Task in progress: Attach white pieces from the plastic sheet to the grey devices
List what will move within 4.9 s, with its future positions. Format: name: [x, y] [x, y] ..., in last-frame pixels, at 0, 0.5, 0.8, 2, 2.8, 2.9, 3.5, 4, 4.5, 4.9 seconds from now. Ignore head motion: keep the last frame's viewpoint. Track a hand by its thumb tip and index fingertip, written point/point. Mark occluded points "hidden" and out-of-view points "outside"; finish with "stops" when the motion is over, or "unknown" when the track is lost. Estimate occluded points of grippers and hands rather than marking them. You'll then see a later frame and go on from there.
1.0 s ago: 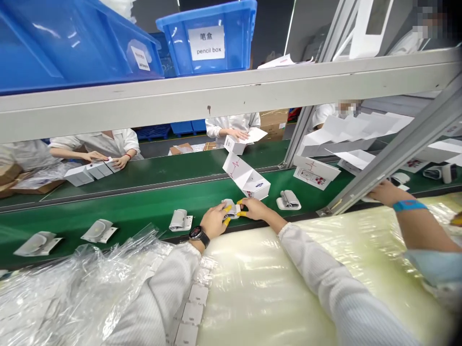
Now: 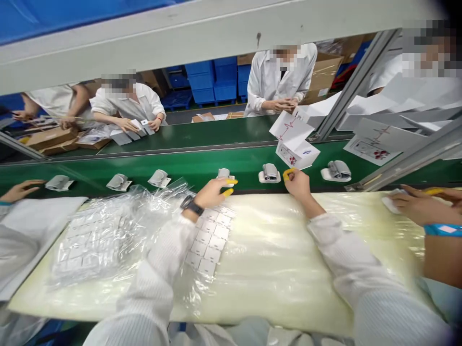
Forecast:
grey and white device: [224, 176] [224, 176] [224, 176] [224, 176] [283, 169] [286, 169] [300, 169] [314, 166] [330, 162] [311, 165]
small white plastic cover: hidden [206, 222] [201, 222] [260, 198] [285, 174] [286, 175] hidden hidden hidden hidden
left hand: [231, 189]/[239, 182] [202, 231]/[209, 213] [201, 230]/[207, 213] [252, 199]/[254, 202] [273, 182]/[280, 171] [276, 182]/[283, 171] [287, 181]/[296, 171] [296, 182]/[308, 169] [303, 182]/[312, 168] [298, 181]/[299, 162]
right hand: [281, 174]/[283, 173] [209, 226]/[209, 220] [210, 229]/[210, 226] [259, 209]/[259, 200] [286, 180]/[289, 179] [289, 180]/[293, 180] [301, 176]/[301, 177] [314, 179]/[319, 177] [406, 195]/[403, 193] [311, 182]/[309, 177]

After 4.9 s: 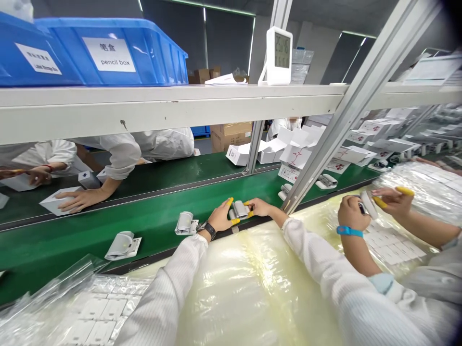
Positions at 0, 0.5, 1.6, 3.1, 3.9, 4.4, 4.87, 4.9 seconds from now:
grey and white device: [239, 210] [238, 211] [254, 207] [294, 205] [198, 221] [240, 207] stops
left hand: [237, 222]/[235, 202] [238, 223]/[238, 204] [248, 215]/[250, 202] [256, 216]/[261, 203] [197, 226]/[194, 213] [134, 265]/[143, 252] [84, 331]/[107, 307] [84, 331]/[107, 307]
right hand: [247, 221]/[246, 215] [241, 218]/[242, 216] [258, 208]/[260, 208] [276, 205]/[280, 200] [229, 231]/[228, 223] [220, 252]/[220, 244] [119, 313]/[117, 308] [117, 315]/[116, 307]

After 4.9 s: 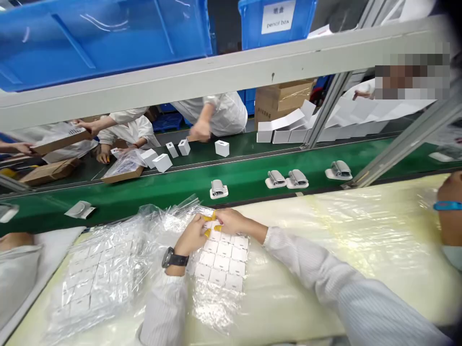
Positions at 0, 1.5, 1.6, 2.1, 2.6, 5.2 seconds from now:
grey and white device: [218, 189] [253, 181] [253, 180] [258, 179] [267, 178] hidden
small white plastic cover: [212, 224] [263, 186] [261, 183] [260, 183] hidden hidden
left hand: [205, 231]/[214, 222] [247, 191]/[248, 182] [246, 187]/[246, 178] [255, 184]/[255, 178] [265, 184]/[265, 176] [233, 222]/[233, 220]
right hand: [220, 229]/[218, 224] [264, 193]/[266, 188] [263, 189]/[264, 184] [263, 189]/[261, 183] [271, 179]/[268, 173] unknown

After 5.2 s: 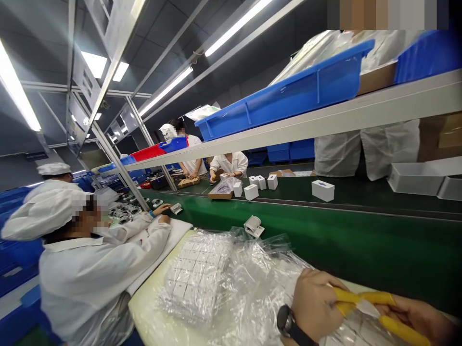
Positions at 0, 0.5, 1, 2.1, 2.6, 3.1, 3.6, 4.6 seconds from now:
grey and white device: [253, 227] [253, 227] [253, 227] [304, 228] [317, 229] [326, 233] outside outside
small white plastic cover: [367, 309] [366, 303] [375, 281] [309, 240] [321, 244] hidden hidden hidden
left hand: [359, 306]/[357, 301] [348, 299]/[361, 300] [326, 291]/[327, 282] [328, 287]/[334, 284] [331, 289]/[335, 284] [332, 290]/[336, 285] [331, 292]/[337, 289] [329, 277]/[334, 272]

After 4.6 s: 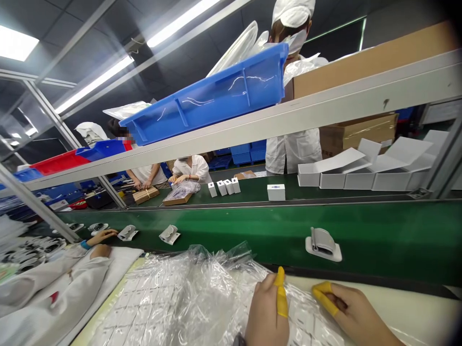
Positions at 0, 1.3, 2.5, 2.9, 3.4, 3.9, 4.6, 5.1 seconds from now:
small white plastic cover: hidden hidden hidden hidden hidden [294, 316] [299, 290] [296, 275]
left hand: [285, 289]/[289, 278] [274, 280]/[277, 270] [263, 280]/[270, 258] [281, 283]/[277, 269] [264, 278]/[267, 278] [266, 278]/[268, 275] [289, 296]/[295, 290] [278, 279]/[279, 259]
right hand: [318, 298]/[314, 298] [315, 294]/[314, 295] [342, 263]/[302, 264] [327, 332]/[324, 325] [283, 330]/[285, 326] [295, 334]/[300, 323] [303, 302]/[293, 288] [300, 284]/[299, 273]

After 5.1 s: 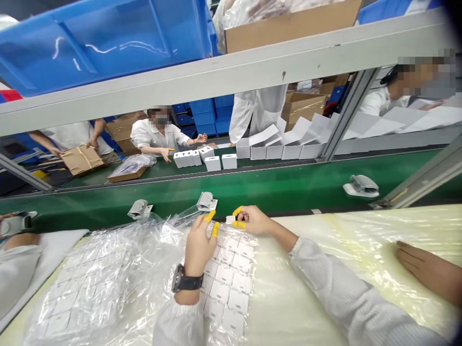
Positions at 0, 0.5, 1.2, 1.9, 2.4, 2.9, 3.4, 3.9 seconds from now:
grey and white device: [206, 203] [217, 198] [231, 197] [244, 196] [257, 195] [268, 200] stops
small white plastic cover: [231, 220] [224, 201] [237, 199] hidden hidden hidden hidden hidden
left hand: [215, 225]/[217, 211] [214, 202]/[215, 196] [228, 201]/[228, 194] [240, 200]/[241, 195] [251, 202]/[250, 192] [217, 239]/[219, 229] [217, 241]/[220, 231] [218, 242]/[222, 232]
right hand: [231, 225]/[234, 219] [227, 207]/[230, 200] [238, 204]/[243, 201] [251, 199]/[250, 197] [264, 184]/[264, 180] [242, 251]/[244, 252] [242, 287]/[239, 277] [245, 290]/[247, 280]

